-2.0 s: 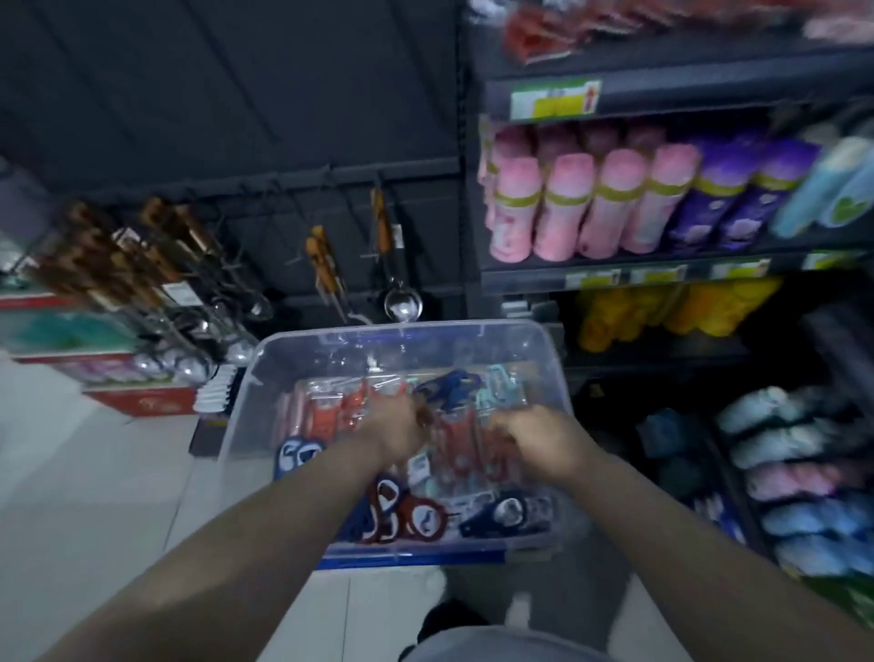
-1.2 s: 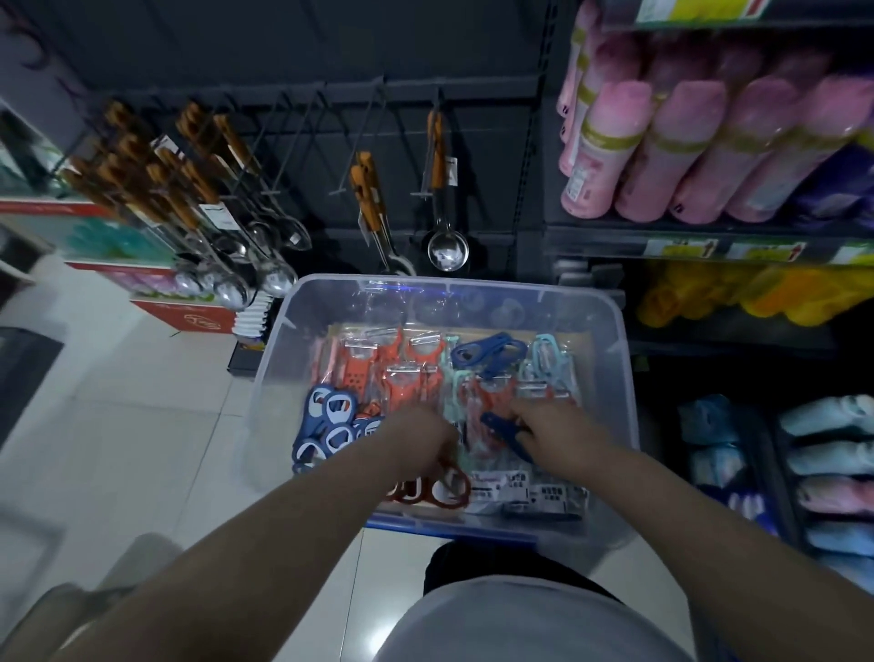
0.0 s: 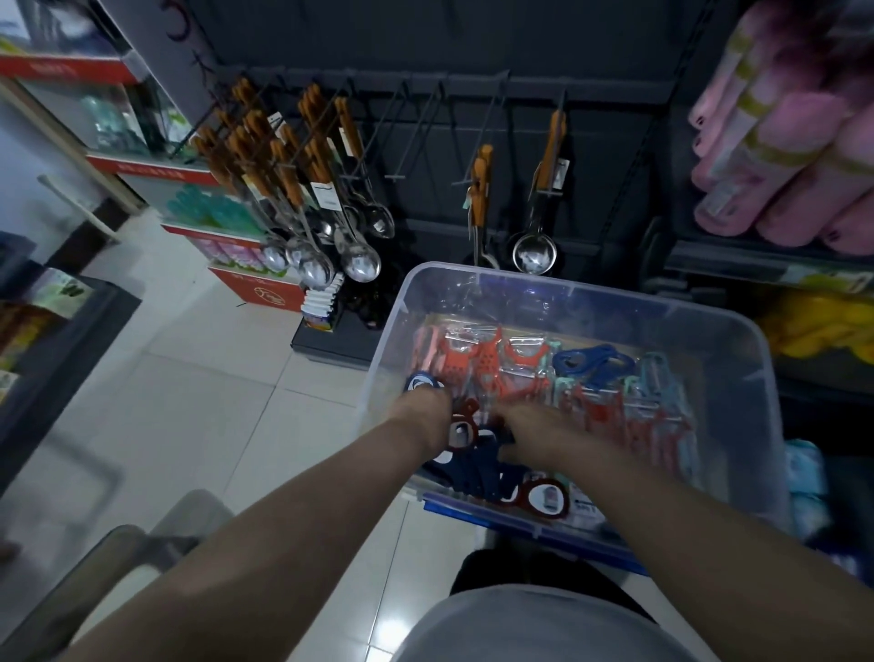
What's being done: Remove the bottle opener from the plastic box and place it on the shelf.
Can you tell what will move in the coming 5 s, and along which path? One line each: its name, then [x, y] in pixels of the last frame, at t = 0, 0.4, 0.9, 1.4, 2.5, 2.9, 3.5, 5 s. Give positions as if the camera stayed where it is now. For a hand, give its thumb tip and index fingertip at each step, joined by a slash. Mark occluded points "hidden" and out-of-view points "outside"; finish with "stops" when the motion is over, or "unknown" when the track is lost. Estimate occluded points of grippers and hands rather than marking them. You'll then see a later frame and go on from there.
blue bottle opener: [497, 435] [556, 439] [621, 400] outside hidden hidden hidden hidden
red and blue bottle openers: [459, 431] [481, 435] [541, 341] outside outside outside hidden hidden
left hand: [436, 426]/[438, 400] [456, 432]/[466, 421] [541, 340]/[533, 344] outside outside outside outside [438, 393]/[435, 376]
right hand: [500, 454]/[491, 423] [565, 431]/[560, 423] [625, 399]/[620, 382] outside unknown

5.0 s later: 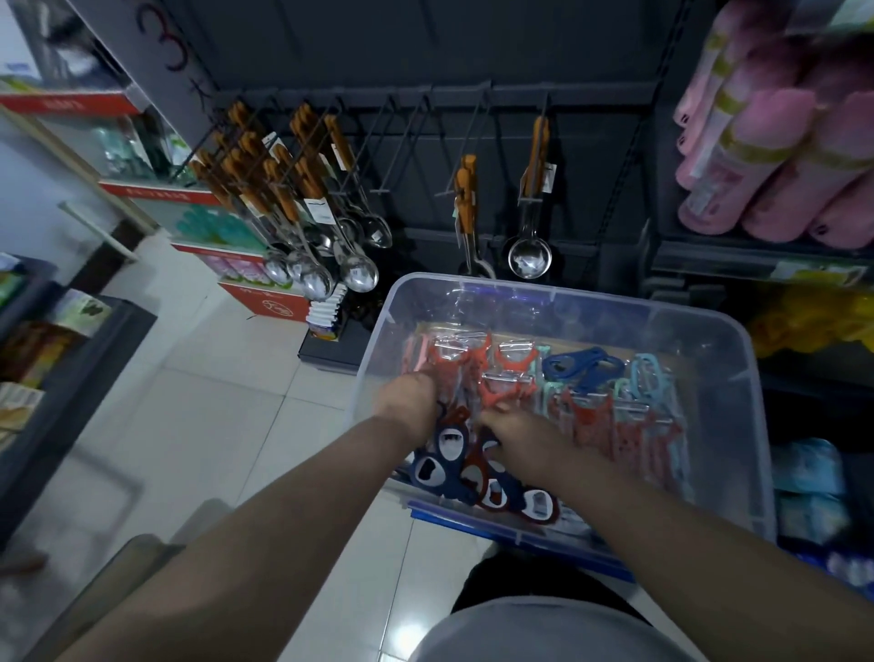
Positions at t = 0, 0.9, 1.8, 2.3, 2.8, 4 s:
bunch of blue bottle openers: [448, 440] [456, 427] outside hidden outside hidden
blue and red bottle openers: [489, 453] [533, 433] outside hidden hidden hidden
left hand: [425, 401]/[424, 383] [463, 403]/[466, 393] outside unknown
right hand: [487, 448]/[478, 425] [542, 416]/[537, 417] unknown

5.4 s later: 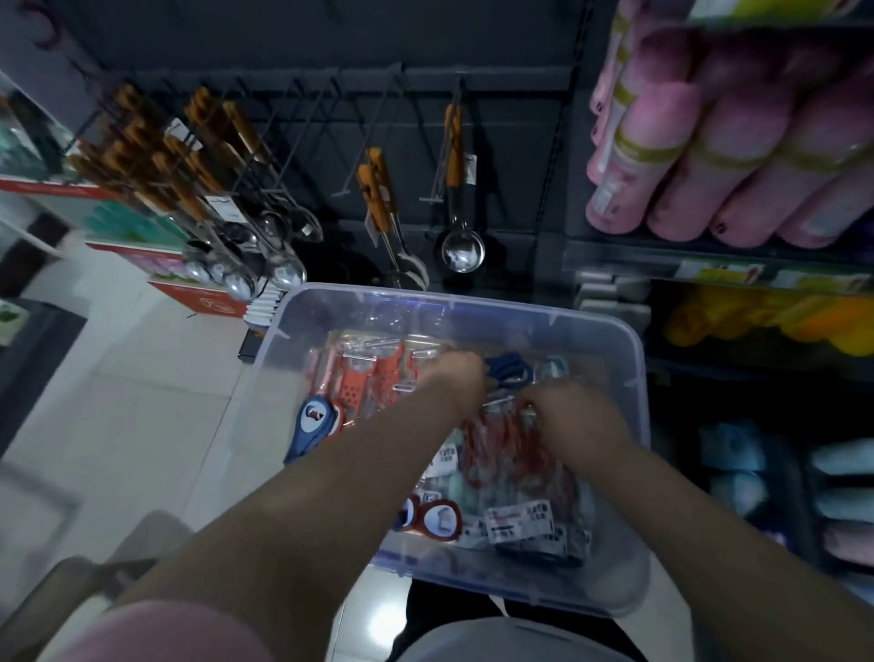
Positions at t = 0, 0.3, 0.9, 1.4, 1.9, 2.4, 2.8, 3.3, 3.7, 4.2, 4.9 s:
pair of blue bottle openers: [498, 369] [484, 377] [372, 395] [448, 374] outside hidden outside outside hidden hidden hidden
blue bottle opener: [518, 373] [511, 381] [489, 379] [523, 381] outside hidden hidden hidden hidden hidden hidden
left hand: [492, 375]/[475, 364] [452, 373]/[457, 369] [351, 403]/[350, 396] [442, 378]/[435, 361] [861, 525]/[862, 494] outside outside outside outside [756, 591]/[759, 553] [336, 436]/[335, 437]
right hand: [547, 403]/[520, 396] [541, 387]/[516, 361] [510, 373]/[506, 355] [520, 385]/[522, 384] outside unknown

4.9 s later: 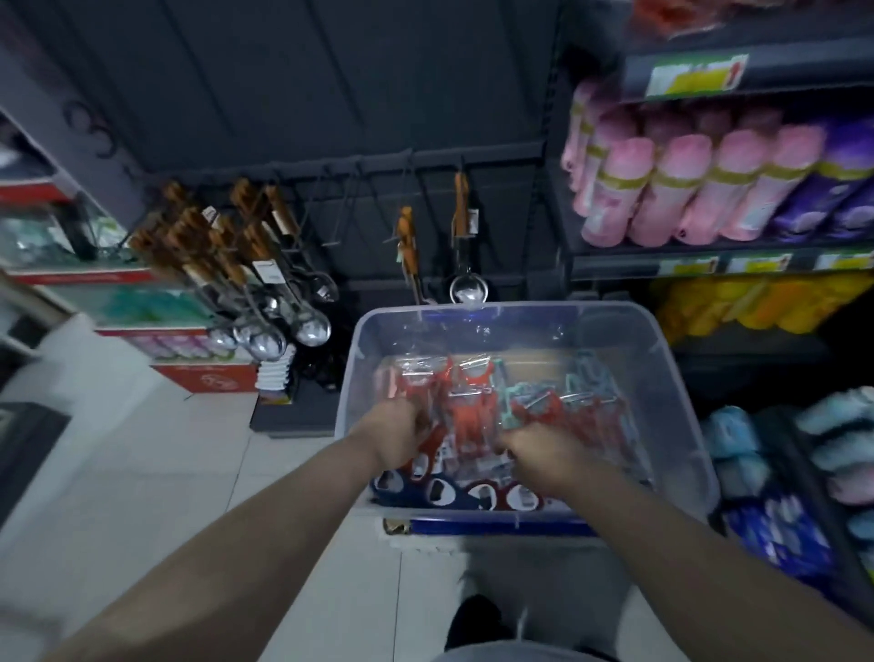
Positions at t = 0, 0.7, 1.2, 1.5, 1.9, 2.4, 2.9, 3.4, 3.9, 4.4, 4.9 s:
red and blue bottle openers: [423, 453] [423, 453] [423, 453] [423, 453] [423, 453] [428, 429] [435, 434] [431, 463] [444, 435] [761, 392] outside
blue and red bottle openers: [508, 496] [498, 489] [488, 492] [501, 490] [526, 468] [468, 500] [468, 503] [488, 475] [510, 441] outside outside
left hand: [426, 428]/[422, 433] [441, 493]/[432, 482] [450, 502]/[443, 494] [461, 507]/[461, 481] [470, 508]/[460, 493] [419, 422]/[412, 415] [416, 428]/[413, 425] [411, 469]/[417, 459] [435, 429]/[436, 419] [791, 412]/[781, 406] outside
right hand: [526, 460]/[502, 452] [534, 470]/[538, 466] [524, 477]/[521, 476] [542, 471]/[535, 470] [547, 463]/[541, 461] [485, 507]/[479, 497] [436, 502]/[451, 508] [478, 465]/[482, 466] [504, 423]/[505, 421] outside outside

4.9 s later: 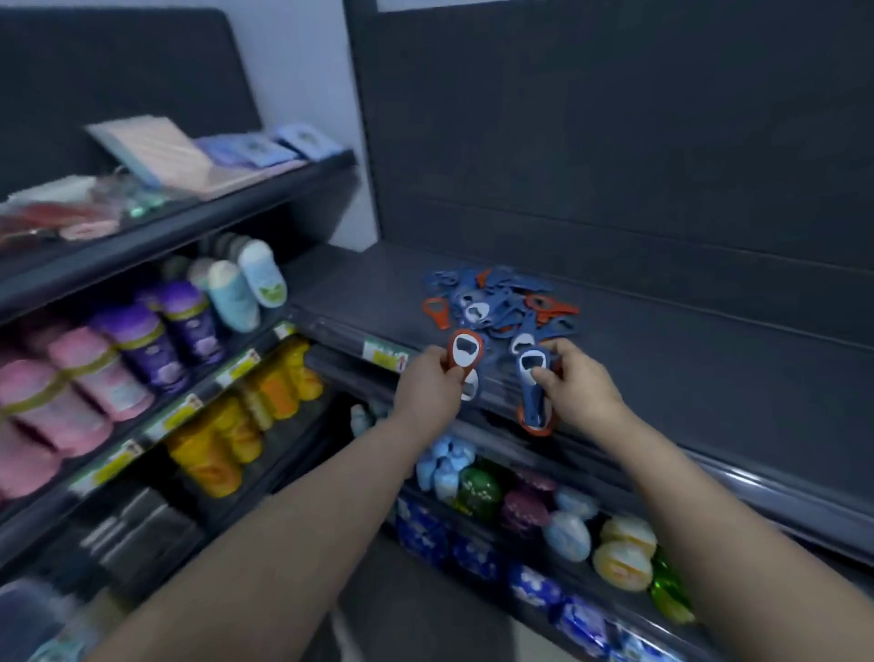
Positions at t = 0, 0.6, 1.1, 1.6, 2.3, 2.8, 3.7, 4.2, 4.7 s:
red and blue bottle openers: [464, 359] [486, 289] [480, 290] hidden hidden hidden hidden hidden hidden
blue and red bottle openers: [534, 386] [525, 301] [523, 309] hidden hidden hidden hidden hidden hidden
left hand: [458, 364]/[457, 368] [477, 283]/[475, 283] [466, 292]/[470, 286] [289, 488]/[300, 463] outside outside outside outside outside
right hand: [536, 365]/[538, 350] [528, 287]/[533, 272] [528, 294]/[525, 280] [377, 431]/[362, 414] outside outside outside outside outside

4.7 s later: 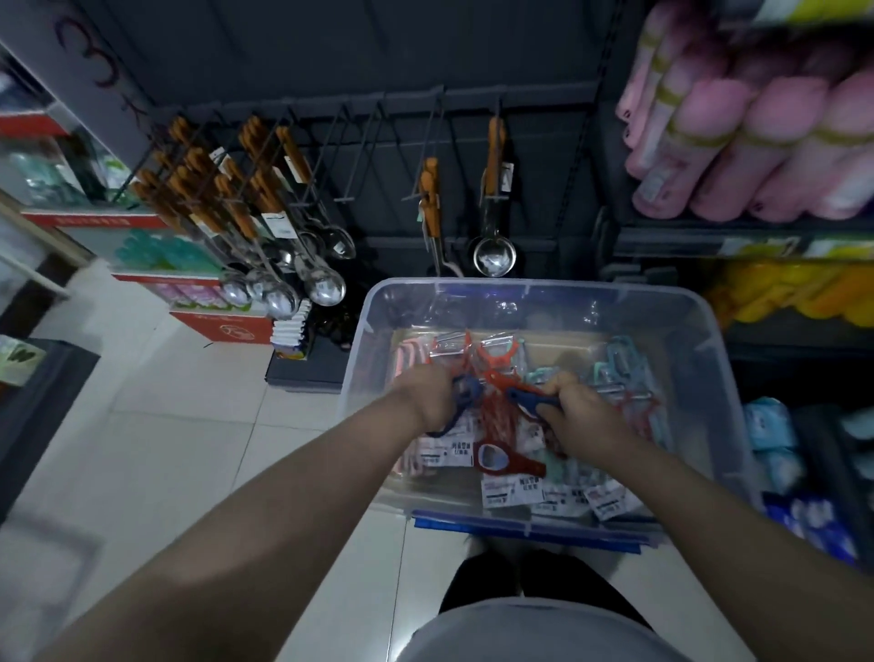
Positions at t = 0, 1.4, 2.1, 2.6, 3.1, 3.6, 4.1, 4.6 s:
red bottle opener: [507, 460] [507, 460] [507, 460] [507, 460] [507, 460] [507, 460] [494, 452] [618, 412]
left hand: [449, 398]/[446, 392] outside outside outside [799, 450]/[802, 423] [452, 383]/[455, 380] [435, 397]/[439, 395] [530, 426]/[486, 389]

